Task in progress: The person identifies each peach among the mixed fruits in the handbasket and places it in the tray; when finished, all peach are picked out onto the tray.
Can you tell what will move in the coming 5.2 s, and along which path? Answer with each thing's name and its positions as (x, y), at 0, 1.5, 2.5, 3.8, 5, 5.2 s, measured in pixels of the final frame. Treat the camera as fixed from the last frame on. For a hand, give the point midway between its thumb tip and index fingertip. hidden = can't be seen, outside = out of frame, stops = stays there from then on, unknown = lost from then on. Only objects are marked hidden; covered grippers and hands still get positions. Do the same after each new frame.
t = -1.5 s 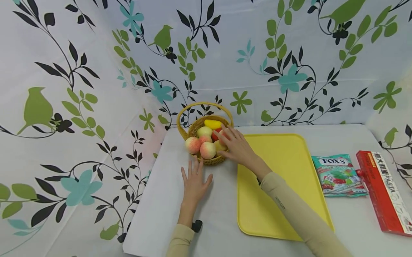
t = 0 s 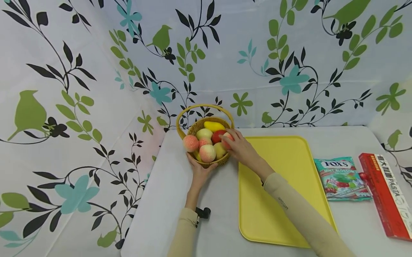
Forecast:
pink and cream peach: (228, 140) (296, 150) hidden (304, 149) stops
right hand: (220, 143) (286, 149) (277, 146) (196, 155) (203, 156) (208, 157)

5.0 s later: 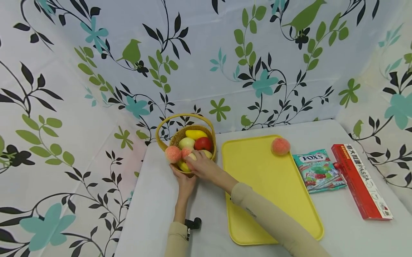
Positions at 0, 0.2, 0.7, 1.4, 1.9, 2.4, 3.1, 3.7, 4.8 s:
pink and cream peach: (192, 161) (197, 160) (210, 156) (226, 155) (229, 155) (229, 156) (231, 150) (232, 145) (232, 145)
right hand: (185, 164) (190, 165) (202, 159) (217, 156) (220, 157) (221, 156) (217, 156) (198, 157) (161, 164)

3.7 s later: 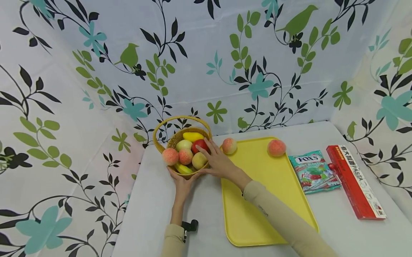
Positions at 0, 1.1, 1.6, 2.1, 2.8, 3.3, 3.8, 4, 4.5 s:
pink and cream peach: (171, 156) (169, 156) (169, 156) (176, 156) (235, 146) (254, 153) (255, 156) stops
right hand: (195, 159) (159, 166) (163, 164) (170, 163) (223, 150) (245, 152) (246, 154) (246, 154) (235, 152)

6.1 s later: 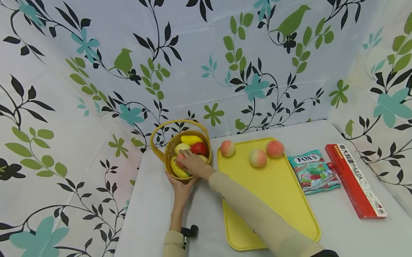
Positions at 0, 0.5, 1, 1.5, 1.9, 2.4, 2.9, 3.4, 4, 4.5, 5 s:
pink and cream peach: (182, 161) (183, 156) (207, 152) (231, 158) (237, 163) (238, 169) (237, 170) (246, 166) stops
right hand: (175, 164) (177, 159) (200, 156) (224, 161) (229, 167) (230, 172) (223, 170) (195, 166) (185, 162) (189, 164) (188, 165)

